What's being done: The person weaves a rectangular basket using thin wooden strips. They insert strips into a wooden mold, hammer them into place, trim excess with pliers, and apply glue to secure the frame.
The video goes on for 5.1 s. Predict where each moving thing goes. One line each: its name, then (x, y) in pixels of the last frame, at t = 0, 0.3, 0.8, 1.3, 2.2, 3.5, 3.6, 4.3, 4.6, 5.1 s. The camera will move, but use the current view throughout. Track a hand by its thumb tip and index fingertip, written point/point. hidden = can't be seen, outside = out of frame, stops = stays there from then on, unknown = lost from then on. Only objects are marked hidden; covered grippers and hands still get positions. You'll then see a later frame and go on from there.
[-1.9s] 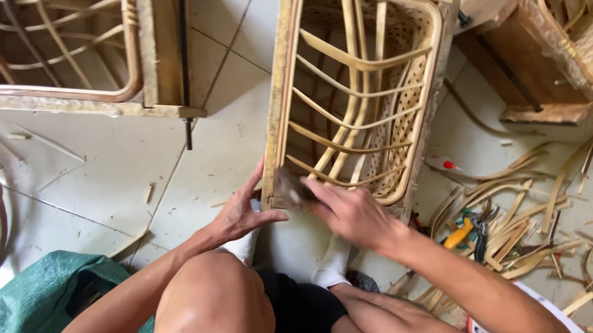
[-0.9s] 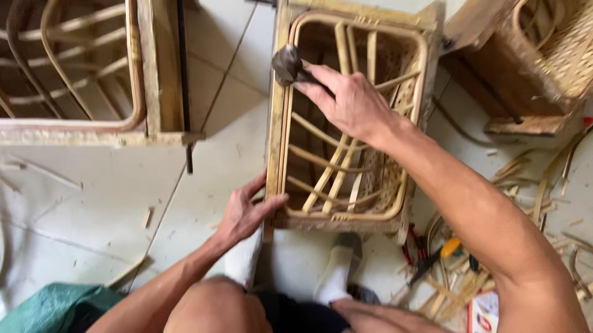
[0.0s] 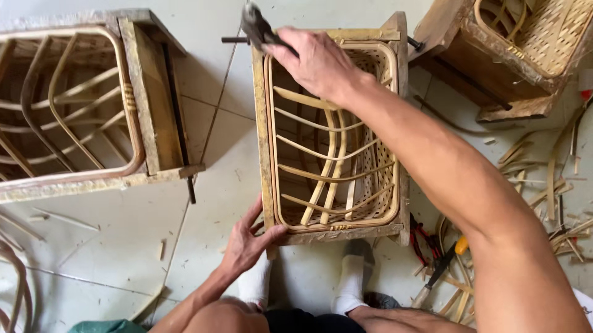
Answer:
dark metal hammer: (267, 35) (333, 0) (366, 36) (395, 24) (391, 247) (401, 286) (392, 276) stops
red and black pliers: (422, 240) (422, 240) (422, 240) (422, 240) (422, 240) (422, 240) (422, 240) (422, 240) (437, 239) (360, 226)
left hand: (285, 231)/(264, 193) (298, 255)/(301, 227) (288, 252)/(313, 231) (283, 247)/(315, 228) (243, 195)/(234, 173) (277, 239)/(276, 218) (259, 237)/(257, 214) (252, 229)/(265, 255) (271, 225)/(278, 248) (279, 228)/(285, 242)
right hand: (273, 53)/(286, 67) outside (370, 45)/(362, 50) (390, 38)/(385, 53) (390, 260)/(392, 232) (391, 296)/(400, 290) (393, 287)/(398, 283) (410, 248)/(430, 238) (435, 261)/(436, 248) (407, 234)/(387, 210)

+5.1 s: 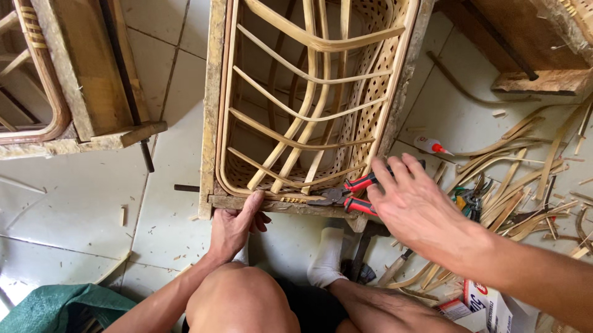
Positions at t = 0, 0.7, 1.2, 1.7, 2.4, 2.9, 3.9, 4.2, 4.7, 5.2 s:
red and black pliers: (347, 197) (296, 180) (276, 181) (463, 199) (412, 182) stops
small glue bottle with red nozzle: (430, 145) (430, 145) (430, 145) (430, 145) (457, 153) outside outside outside outside outside
left hand: (257, 195)/(265, 210) (267, 197)/(277, 207) (275, 197)/(284, 210) (277, 245)/(288, 253) (248, 32)/outside outside (260, 2)/outside (257, 6)/outside (258, 5)/outside (255, 0)/outside
right hand: (398, 209)/(378, 181) (343, 183)/(323, 168) (298, 180)/(307, 169) (444, 208)/(455, 203) (437, 145)/(444, 144) (367, 21)/outside outside outside (414, 5)/outside (446, 9)/outside

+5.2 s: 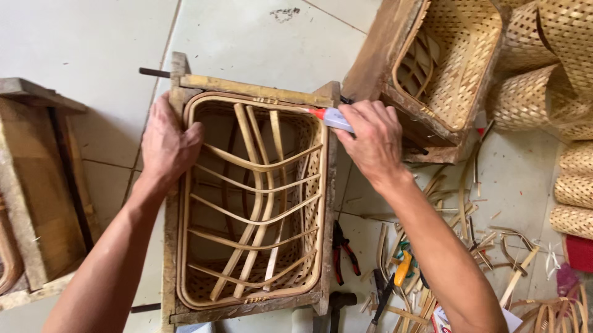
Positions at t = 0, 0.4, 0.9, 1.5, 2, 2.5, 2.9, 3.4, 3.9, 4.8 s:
small glue bottle with red nozzle: (335, 118) (353, 142) (333, 181) (330, 210) (329, 253) (329, 257) (328, 269) (327, 296) (335, 301) (322, 286)
left hand: (190, 127)/(170, 100) (185, 128)/(165, 99) (180, 127)/(159, 105) (182, 126)/(159, 96) (174, 124)/(160, 103) (175, 118)/(160, 101) (169, 113)/(166, 102) unknown
right hand: (336, 130)/(342, 107) (343, 156)/(354, 140) (338, 182)/(331, 187) (332, 215)/(330, 218) (330, 256)/(325, 255) (329, 260)/(326, 259) (331, 274)/(325, 272) (328, 298)/(323, 299) (330, 313)/(338, 293) (326, 298)/(326, 276)

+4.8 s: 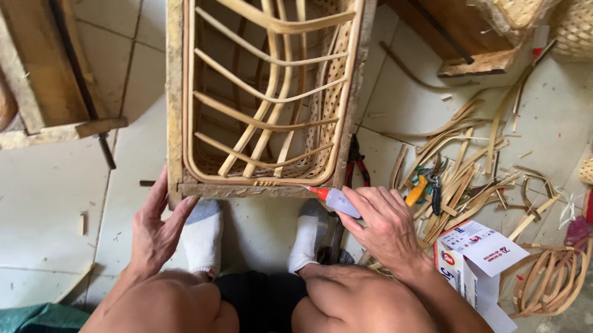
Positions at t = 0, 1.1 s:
small glue bottle with red nozzle: (340, 202) (297, 191)
right hand: (344, 213)/(347, 188) (307, 203)/(301, 179)

